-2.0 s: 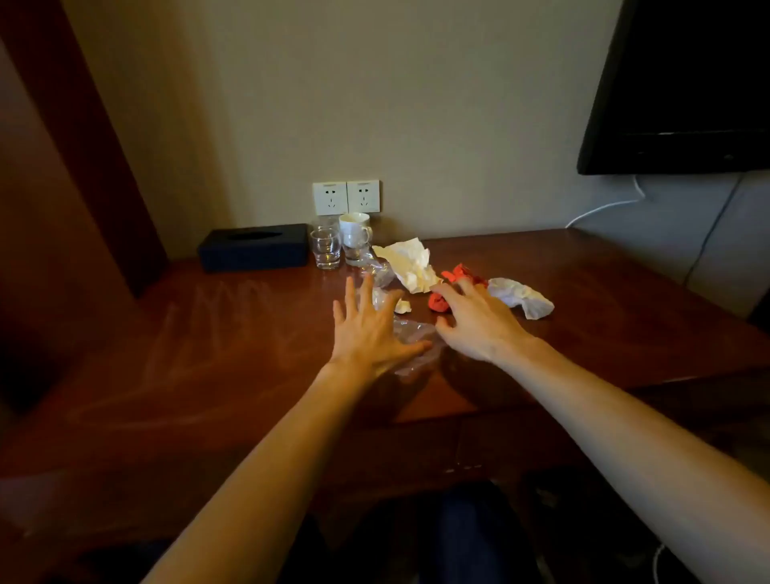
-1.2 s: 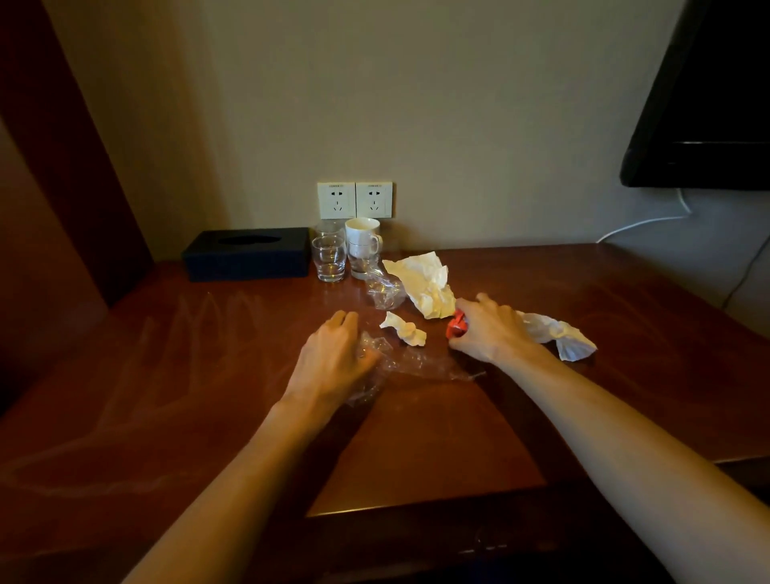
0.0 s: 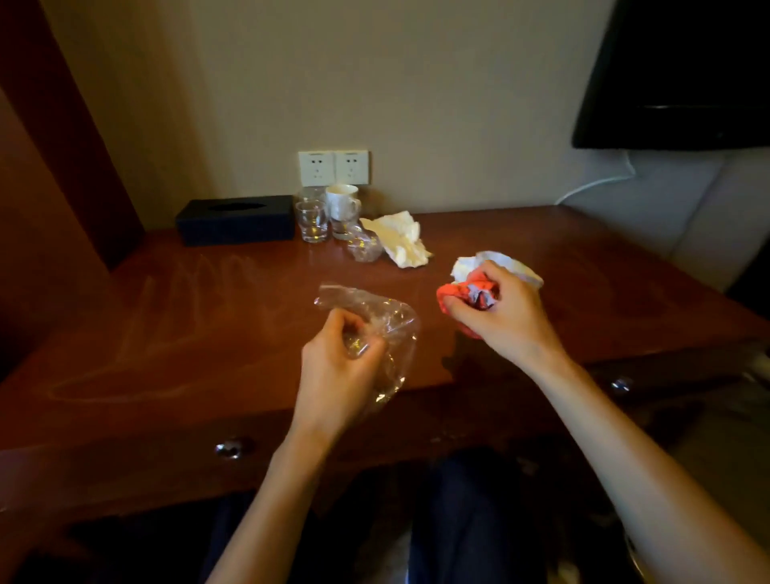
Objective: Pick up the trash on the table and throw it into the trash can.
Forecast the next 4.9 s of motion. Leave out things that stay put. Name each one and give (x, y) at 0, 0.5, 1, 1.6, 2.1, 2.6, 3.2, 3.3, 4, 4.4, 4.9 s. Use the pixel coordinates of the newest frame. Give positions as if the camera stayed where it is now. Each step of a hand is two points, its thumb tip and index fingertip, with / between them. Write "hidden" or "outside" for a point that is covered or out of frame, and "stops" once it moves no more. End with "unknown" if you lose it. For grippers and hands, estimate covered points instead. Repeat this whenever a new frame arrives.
clear plastic wrapper: (383, 334) (639, 542) (700, 579) (715, 570) (731, 560) hidden hidden hidden hidden hidden hidden
crumpled red wrapper with tissue scrap: (469, 295) (766, 558) outside (691, 534) (661, 582) stops
crumpled cream paper napkin: (398, 237) (398, 237) (398, 237) (398, 237) (398, 237) (398, 237) (390, 224) (389, 228) (397, 231) (280, 245) (248, 277)
crumpled white tissue: (508, 266) (508, 266) (508, 266) (508, 266) (508, 266) (508, 266) (484, 262) (482, 254) (440, 241) (361, 268) (307, 289)
crumpled clear plastic ball: (363, 244) (363, 244) (363, 244) (363, 244) (363, 244) (363, 244) (363, 244) (363, 244) (395, 217) (330, 273) (272, 290)
left hand: (378, 336)/(369, 338) (659, 547)/(634, 536) (708, 560)/(690, 528) (684, 530)/(678, 514) (698, 499)/(696, 484) (543, 372)/(541, 344) (431, 242)/(418, 218) (428, 245)/(415, 221) (401, 213)/(393, 215) (286, 240)/(280, 237) (252, 263)/(242, 262)
right hand: (443, 297)/(470, 297) (719, 533)/(753, 548) (742, 556)/(756, 557) (676, 536)/(685, 536) (714, 511)/(720, 484) (568, 337)/(573, 305) (488, 263)/(489, 259) (484, 255)/(484, 249) (434, 245)/(439, 227) (362, 273)/(343, 226) (295, 297)/(275, 269)

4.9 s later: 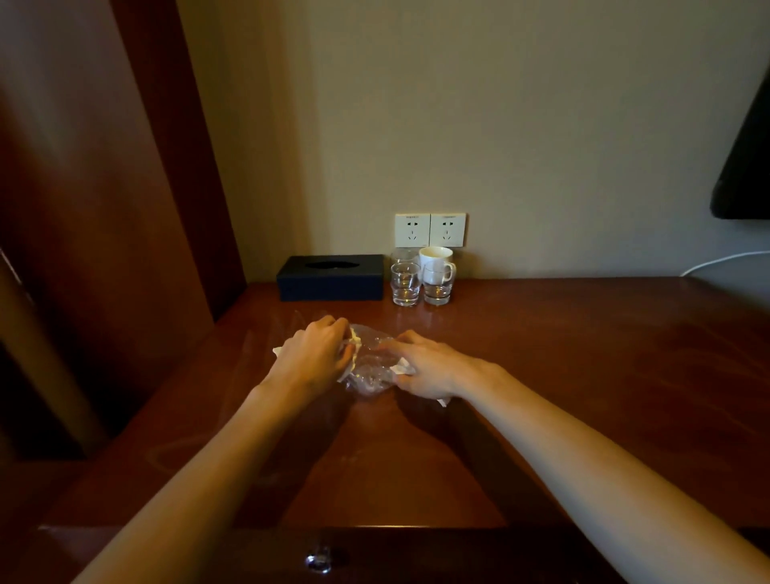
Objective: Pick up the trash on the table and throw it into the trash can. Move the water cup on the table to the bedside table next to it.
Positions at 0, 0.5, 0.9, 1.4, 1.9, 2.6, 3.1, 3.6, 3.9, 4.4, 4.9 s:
crumpled cream paper napkin: (346, 347) (362, 336) (548, 451) outside outside outside outside hidden hidden hidden hidden
crumpled white tissue: (407, 367) (435, 338) (643, 464) outside outside outside outside hidden hidden hidden hidden
crumpled clear plastic ball: (371, 365) (400, 324) (596, 425) outside outside outside outside hidden hidden hidden hidden
left hand: (357, 338)/(346, 335) (370, 333)/(361, 326) (574, 480)/(553, 447) outside outside outside outside outside (467, 439)/(452, 391) (395, 322)/(387, 303) (422, 288)/(399, 245)
right hand: (395, 376)/(375, 342) (420, 341)/(421, 326) (629, 467)/(632, 453) outside outside outside outside outside/(745, 541) (499, 423)/(492, 379) (435, 318)/(434, 289) (422, 292)/(429, 246)

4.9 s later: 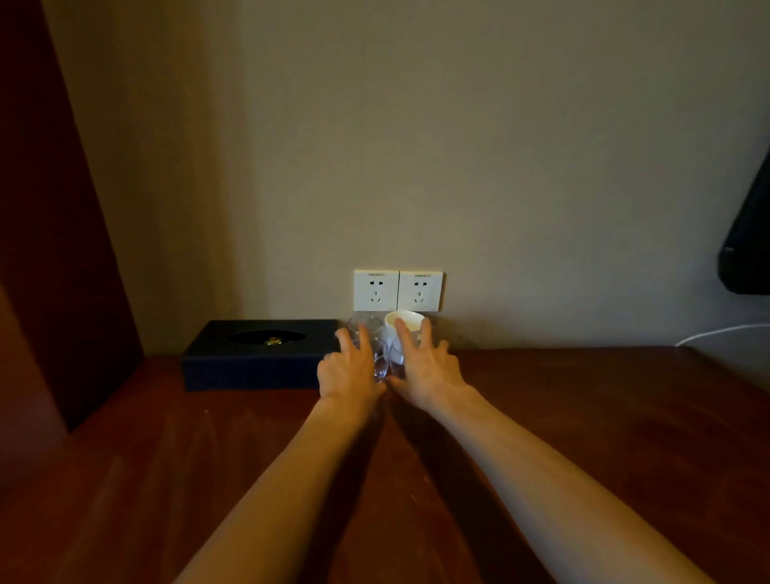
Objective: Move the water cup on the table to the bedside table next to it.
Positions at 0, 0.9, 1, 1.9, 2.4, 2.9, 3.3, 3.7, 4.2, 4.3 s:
clear drinking glass: (401, 358) (406, 355) (410, 360) hidden hidden outside outside outside hidden hidden
left hand: (388, 378)/(358, 318) (398, 376)/(358, 321) (408, 385)/(362, 319) unknown
right hand: (388, 382)/(397, 319) (390, 378)/(409, 330) (389, 386)/(412, 331) unknown

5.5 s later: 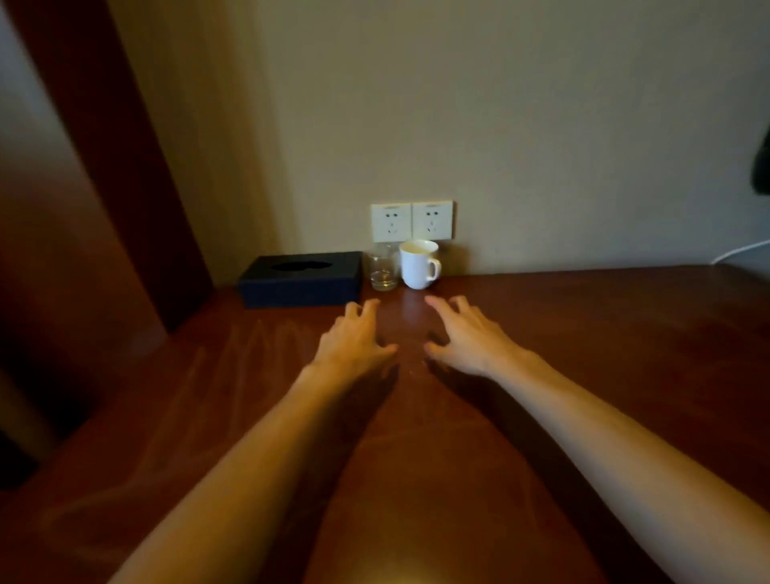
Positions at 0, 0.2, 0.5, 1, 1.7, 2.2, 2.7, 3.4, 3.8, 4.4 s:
clear drinking glass: (383, 269) (383, 269) (395, 263) (369, 260) outside outside outside outside outside outside
white mug: (419, 264) (419, 264) (412, 259) (407, 257) outside outside outside outside outside outside
left hand: (400, 346)/(376, 296) (402, 295)/(377, 255) (403, 275)/(383, 245) (389, 274)/(376, 223) outside outside outside outside outside outside
right hand: (424, 345)/(429, 294) (422, 287)/(436, 242) (400, 267)/(426, 235) (388, 272)/(404, 221) outside outside outside outside outside outside

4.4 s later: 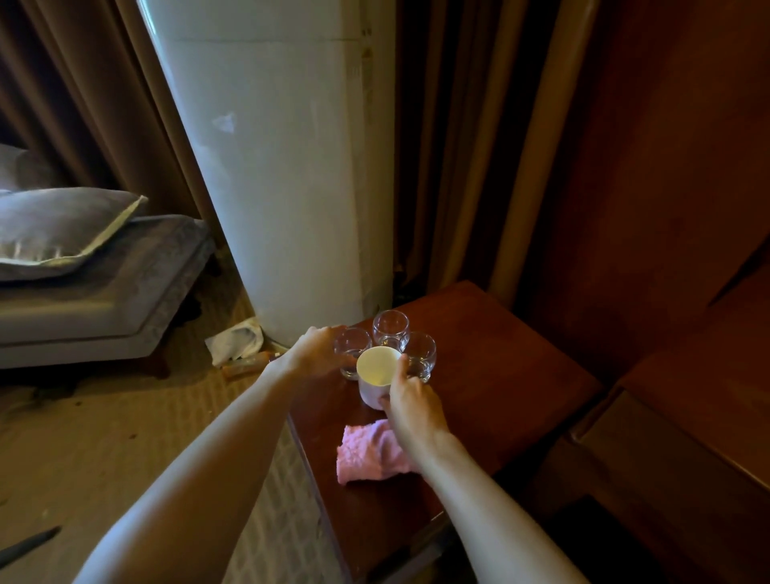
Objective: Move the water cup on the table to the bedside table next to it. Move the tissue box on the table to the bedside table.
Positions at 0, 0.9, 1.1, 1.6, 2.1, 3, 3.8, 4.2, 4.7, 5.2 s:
dark tissue box: outside outside outside outside outside (519, 256) (473, 319) (472, 322) (470, 321) (470, 338)
left hand: (363, 361)/(354, 340) outside outside outside outside (493, 276)/(490, 227) (451, 342)/(455, 304) (447, 335)/(447, 287) (443, 336)/(449, 288) (442, 347)/(451, 323)
right hand: (393, 390)/(410, 346) outside outside outside outside (517, 277)/(557, 242) (459, 342)/(490, 323) (465, 348)/(497, 328) (463, 352)/(491, 334) (465, 381)/(473, 375)

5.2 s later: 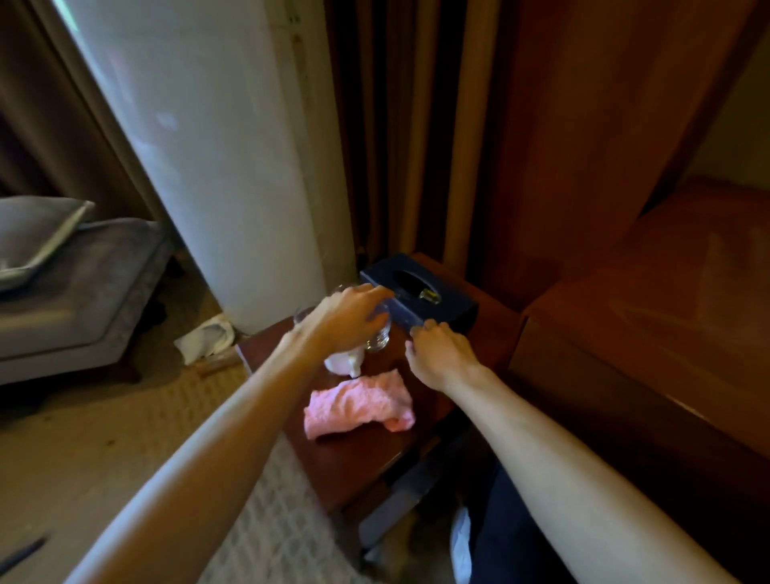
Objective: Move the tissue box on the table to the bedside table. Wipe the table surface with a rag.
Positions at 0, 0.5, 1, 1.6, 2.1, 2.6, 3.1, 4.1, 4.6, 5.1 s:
pink rag: (359, 405) (359, 405) (361, 417) (545, 245) (635, 360) (627, 361) (608, 345) (675, 363) (636, 281) (710, 374)
left hand: (383, 313)/(391, 291) (343, 463)/(299, 399) (354, 459)/(311, 400) (461, 389)/(410, 331) (559, 299)/(539, 286) (544, 310)/(558, 302) (534, 306)/(555, 300) (596, 259)/(583, 279) (580, 265)/(566, 279) (593, 273)/(573, 286)
right hand: (409, 341)/(417, 336) (367, 429)/(363, 401) (366, 442)/(351, 409) (571, 273)/(564, 230) (600, 336)/(585, 296) (581, 319)/(567, 306) (564, 297)/(554, 297) (624, 307)/(612, 291) (603, 247)/(589, 234) (656, 330)/(634, 312)

